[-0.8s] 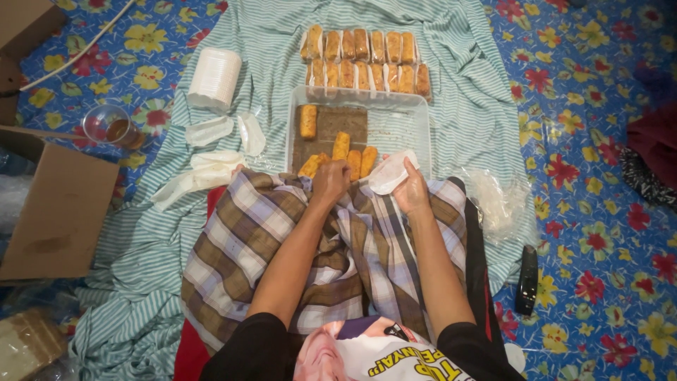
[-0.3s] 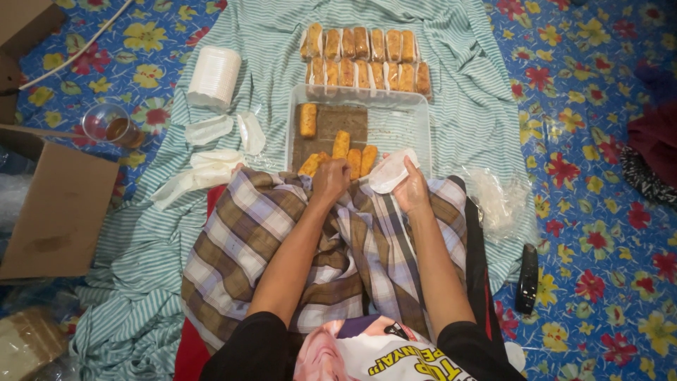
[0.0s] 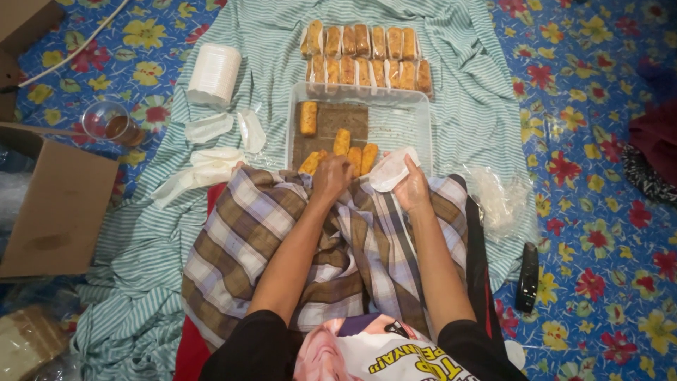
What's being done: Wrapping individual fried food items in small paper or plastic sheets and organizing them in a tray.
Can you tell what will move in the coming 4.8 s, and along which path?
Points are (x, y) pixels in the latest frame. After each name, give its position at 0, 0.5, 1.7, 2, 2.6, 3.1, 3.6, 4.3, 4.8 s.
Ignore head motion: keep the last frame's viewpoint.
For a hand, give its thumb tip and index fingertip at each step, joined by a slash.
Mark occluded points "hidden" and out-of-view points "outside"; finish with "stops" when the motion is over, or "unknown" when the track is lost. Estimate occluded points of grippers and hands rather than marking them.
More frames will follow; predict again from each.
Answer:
white oval paper liner: (392, 169) (396, 166) (394, 154) (390, 154) (388, 155) (388, 153) (389, 154) (402, 123) (407, 129)
golden fried roll: (342, 143) (342, 143) (342, 143) (341, 138) (344, 139) (344, 138) (341, 132) (392, 109) (404, 125)
left hand: (349, 168)/(349, 168) (348, 164)/(346, 165) (345, 141)/(334, 138) (344, 145)/(335, 138) (344, 141)/(334, 137) (347, 140)/(338, 136) (345, 134)/(332, 133) (394, 111)/(389, 101) (405, 131)/(395, 119)
right hand: (408, 153)/(396, 148) (411, 147)/(399, 144) (409, 136)/(397, 136) (406, 132)/(394, 134) (405, 135)/(393, 137) (402, 138)/(395, 139) (401, 142)/(396, 141) (434, 100)/(401, 92) (443, 108)/(402, 105)

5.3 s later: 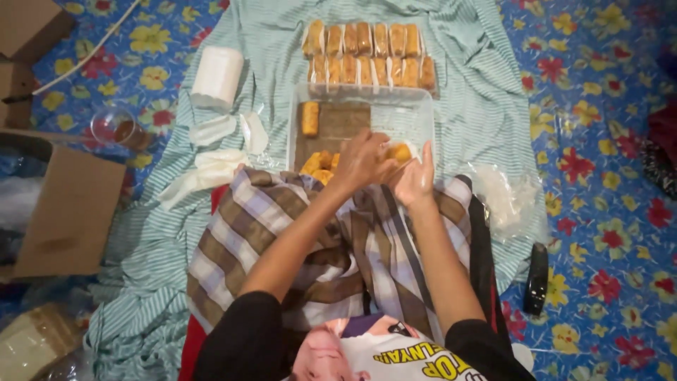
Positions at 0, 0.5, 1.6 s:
white oval paper liner: (403, 163) (387, 173) (389, 169)
golden fried roll: (397, 156) (386, 170) (383, 163)
left hand: (394, 164)/(387, 142) (360, 162)/(360, 155) (378, 179)/(377, 158)
right hand: (430, 142)/(394, 143) (423, 147)/(392, 149) (393, 161)/(386, 152)

